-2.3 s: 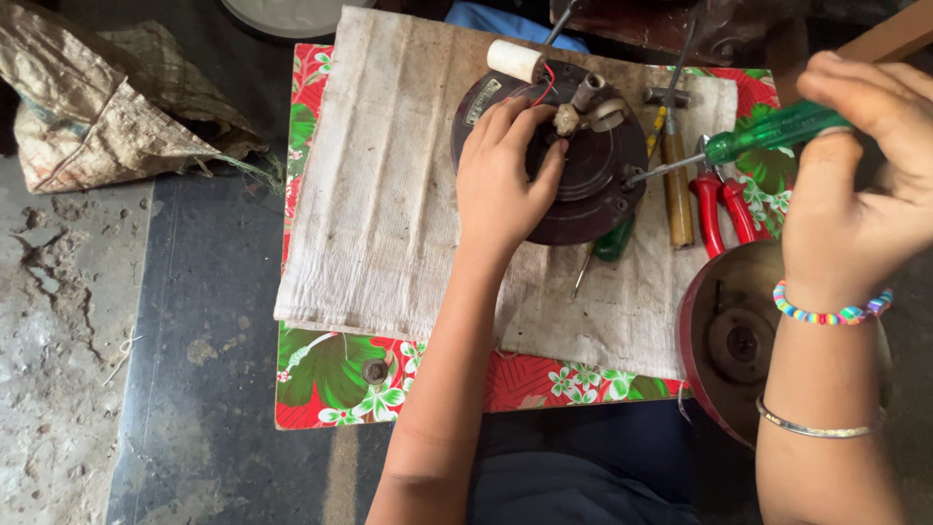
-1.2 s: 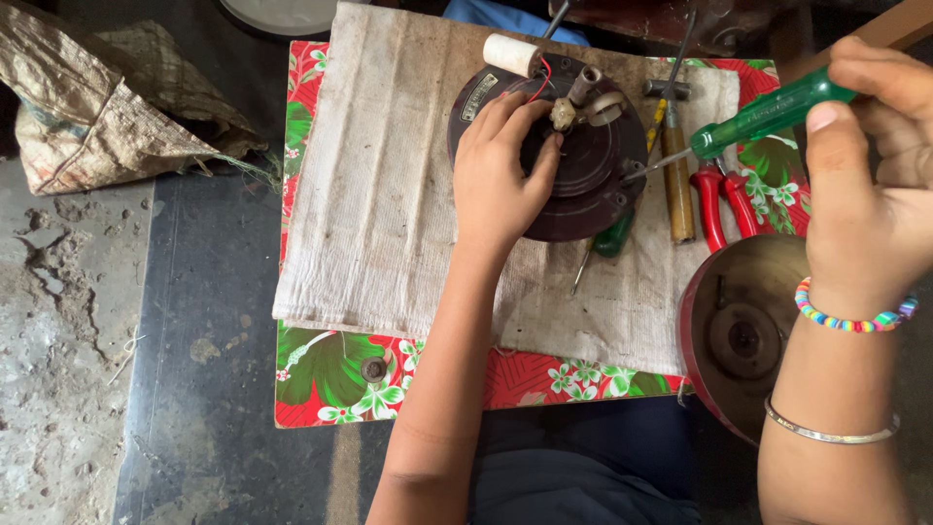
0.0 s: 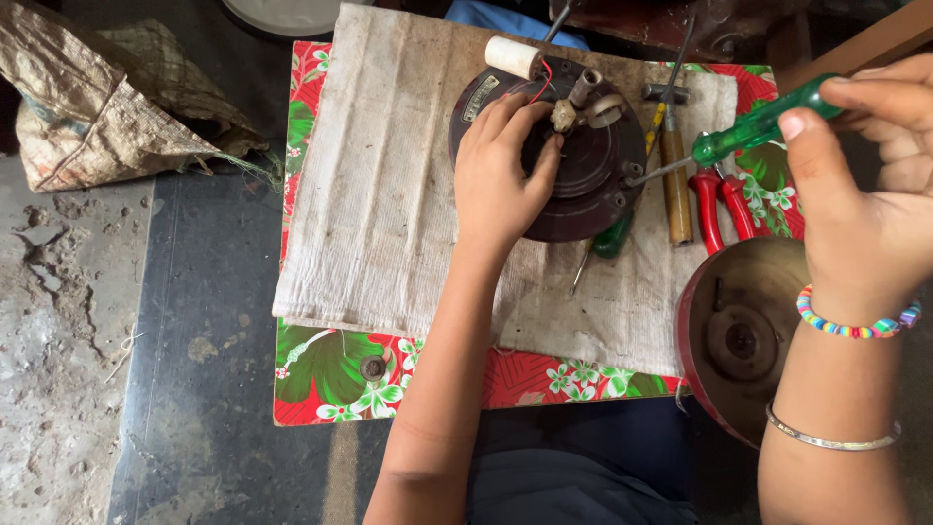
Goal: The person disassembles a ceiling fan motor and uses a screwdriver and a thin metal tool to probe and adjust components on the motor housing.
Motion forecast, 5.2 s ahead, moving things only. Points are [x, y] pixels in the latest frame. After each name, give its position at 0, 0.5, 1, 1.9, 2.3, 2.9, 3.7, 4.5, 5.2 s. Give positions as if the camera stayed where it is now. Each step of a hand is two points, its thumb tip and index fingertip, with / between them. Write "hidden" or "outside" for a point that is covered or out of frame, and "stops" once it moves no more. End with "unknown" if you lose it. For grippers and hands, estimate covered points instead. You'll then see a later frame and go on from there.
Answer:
right hand: [799, 134]/[827, 113] [804, 144]/[829, 129] [824, 147]/[832, 127] [820, 139]/[843, 114] [832, 132]/[845, 118] [823, 135]/[845, 118] [837, 144]/[854, 120] [840, 142]/[856, 108] [832, 164]/[855, 123]

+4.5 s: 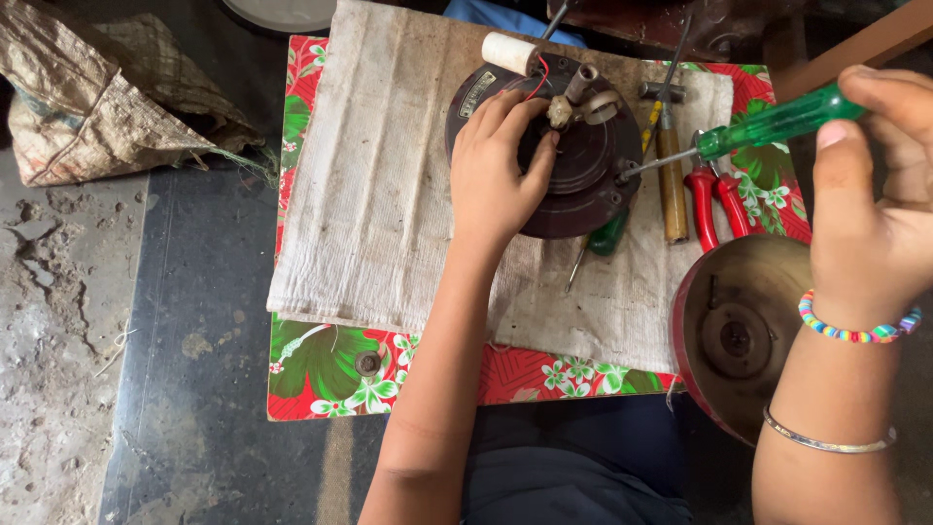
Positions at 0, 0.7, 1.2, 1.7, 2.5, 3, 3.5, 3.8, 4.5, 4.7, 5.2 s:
right hand: [835, 140]/[850, 106] [827, 162]/[850, 121] [817, 155]/[836, 135] [843, 162]/[836, 144] [814, 143]/[849, 111] [833, 134]/[848, 100] [835, 162]/[843, 129] [812, 159]/[834, 135] [802, 131]/[835, 98] [796, 142]/[830, 122] [815, 161]/[834, 133]

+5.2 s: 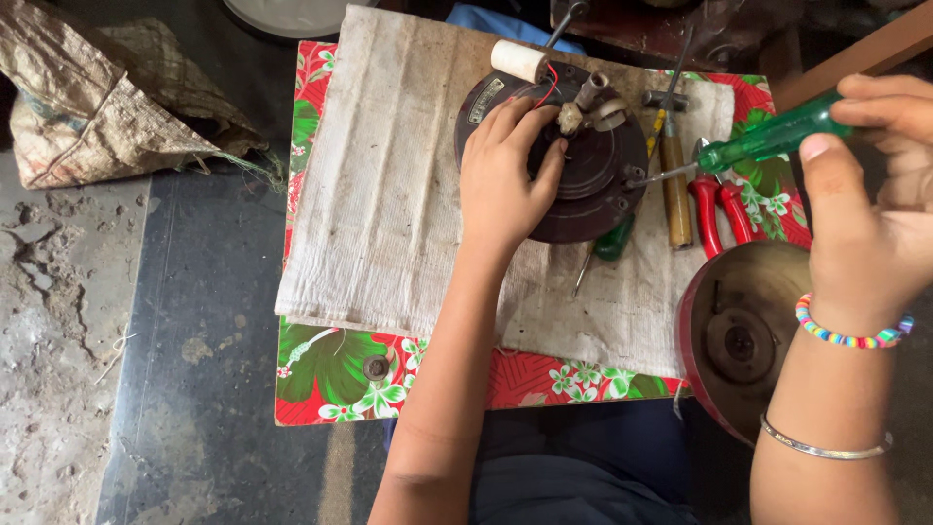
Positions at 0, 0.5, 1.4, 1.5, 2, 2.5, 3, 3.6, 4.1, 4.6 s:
right hand: [822, 168]/[841, 140] [806, 150]/[832, 135] [830, 163]/[849, 136] [832, 170]/[852, 136] [827, 165]/[837, 137] [810, 175]/[838, 145] [824, 152]/[829, 134] [798, 158]/[860, 118] [802, 158]/[854, 123] [799, 145]/[839, 128]

